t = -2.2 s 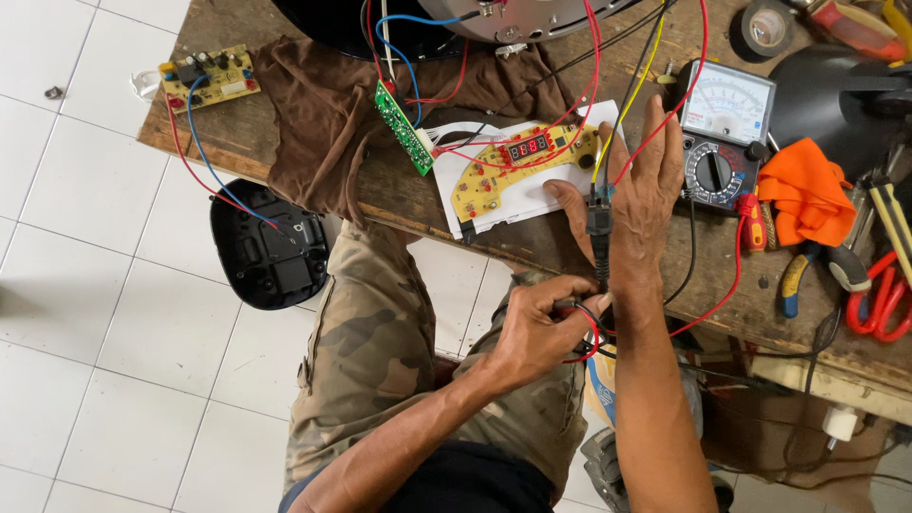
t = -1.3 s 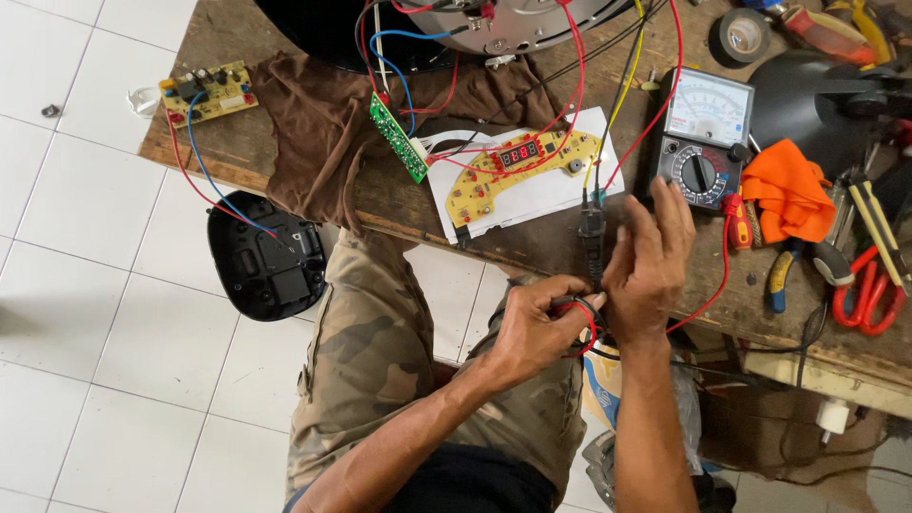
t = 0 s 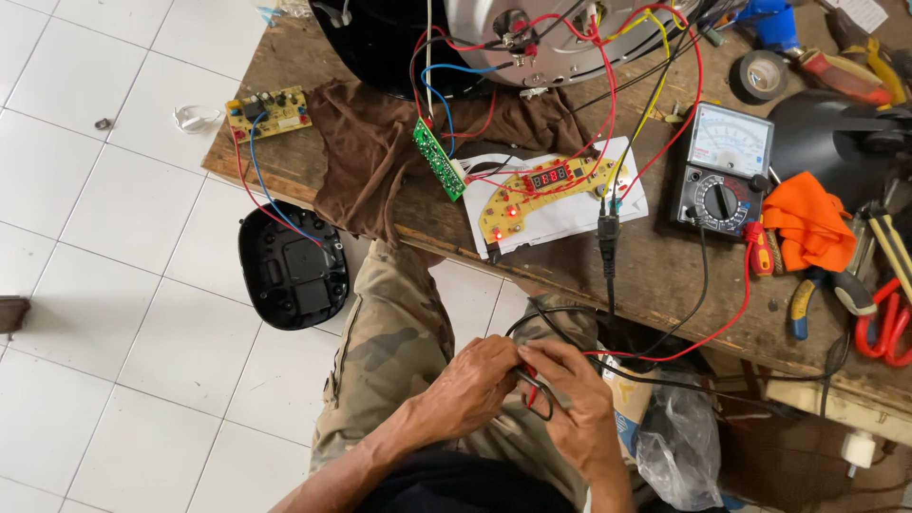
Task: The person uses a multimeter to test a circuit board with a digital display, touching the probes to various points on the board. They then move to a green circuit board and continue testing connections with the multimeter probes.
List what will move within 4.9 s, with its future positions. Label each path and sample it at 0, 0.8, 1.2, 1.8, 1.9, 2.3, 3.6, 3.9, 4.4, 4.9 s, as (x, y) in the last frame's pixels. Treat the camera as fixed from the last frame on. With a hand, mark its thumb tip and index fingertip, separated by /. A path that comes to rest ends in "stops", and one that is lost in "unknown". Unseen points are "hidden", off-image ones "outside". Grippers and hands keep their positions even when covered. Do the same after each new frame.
red multimeter probe: (529, 375) (487, 389) (486, 382) (485, 378) (486, 379) stops
black multimeter probe: (522, 373) (477, 385) (475, 386) (477, 385) (490, 370) (478, 378) (479, 386) stops
left hand: (510, 375)/(519, 372) (465, 381)/(473, 385) (470, 379)/(480, 374) (468, 371)/(494, 363) (481, 377)/(497, 365) (466, 372)/(473, 377) (482, 373)/(494, 365) stops
right hand: (523, 384)/(519, 351) (487, 382)/(479, 364) (498, 382)/(492, 359) (540, 360)/(536, 329) (505, 376)/(498, 346) (490, 375)/(477, 356) (657, 232)/(644, 205) (637, 215)/(635, 180) (634, 216)/(624, 187) (633, 212)/(634, 181)

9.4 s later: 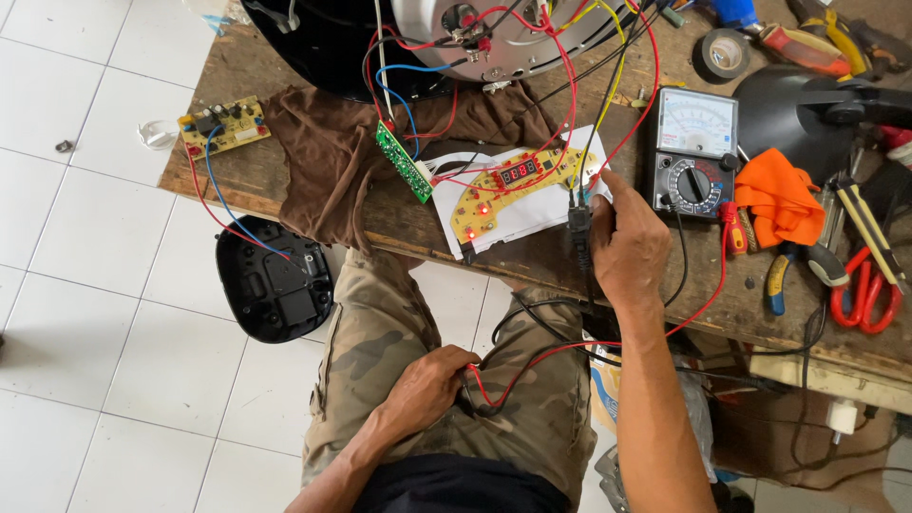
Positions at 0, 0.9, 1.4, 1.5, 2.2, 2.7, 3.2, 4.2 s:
red multimeter probe: (476, 373) (476, 373) (473, 372) (474, 374) (461, 331) (425, 293) (396, 257) (454, 225)
black multimeter probe: (466, 388) (466, 387) (463, 386) (463, 382) (362, 343) (315, 278) (341, 221) (353, 225)
left hand: (458, 375)/(477, 364) (458, 376)/(477, 361) (463, 372)/(476, 361) (458, 372)/(478, 361) (368, 341)/(399, 306) (344, 253)/(348, 234) (354, 206)/(358, 186) (369, 214)/(372, 201)
right hand: (601, 198)/(605, 174) (600, 198)/(606, 175) (630, 232)/(626, 212) (612, 267)/(614, 247) (463, 348)/(463, 336) (411, 291)/(411, 277) (389, 270)/(388, 244) (436, 214)/(445, 203)

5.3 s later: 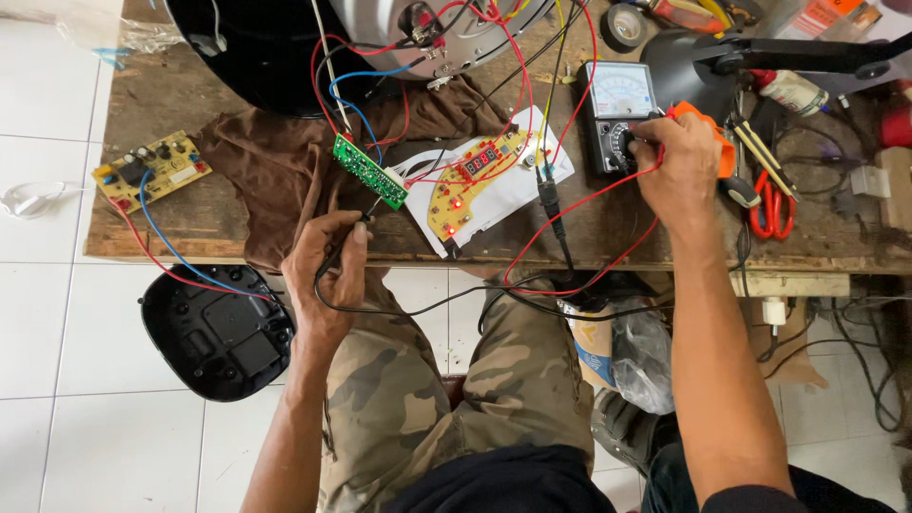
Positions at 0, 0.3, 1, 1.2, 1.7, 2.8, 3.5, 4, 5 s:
red multimeter probe: (663, 135) (661, 138) (660, 172) (512, 230) (444, 218) (433, 217) (434, 213) stops
right hand: (635, 146)/(639, 134) (631, 143)/(628, 133) (652, 166)/(669, 119) (491, 229)/(500, 200) (422, 210)/(420, 196) (407, 208)/(405, 193) (409, 204)/(407, 191) stops

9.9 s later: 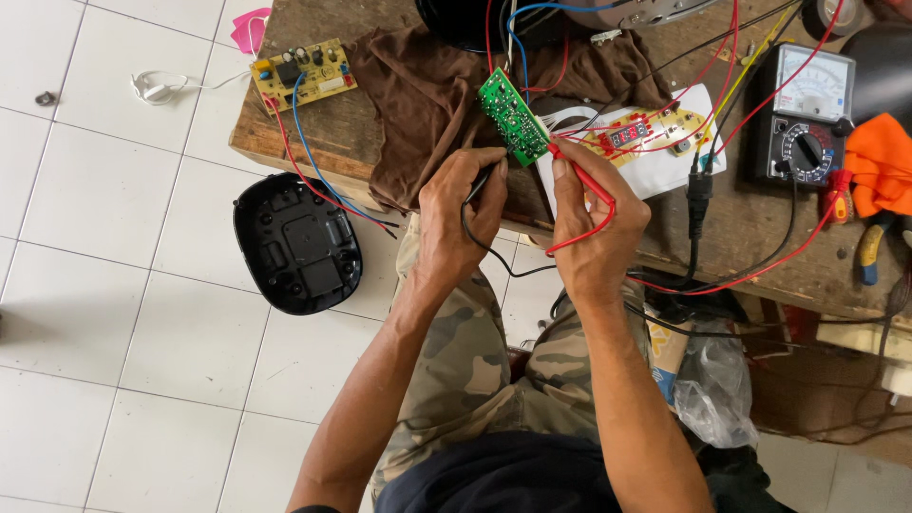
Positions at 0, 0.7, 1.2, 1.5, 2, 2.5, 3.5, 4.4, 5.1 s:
black multimeter probe: (482, 180) (485, 181) (491, 179) (488, 178) (467, 151) (477, 175) (475, 159) stops
left hand: (501, 162)/(505, 151) (510, 168)/(512, 153) (515, 167)/(519, 153) (513, 166)/(516, 151) (496, 134)/(495, 120) (504, 161)/(507, 155) (500, 141)/(503, 126) stops

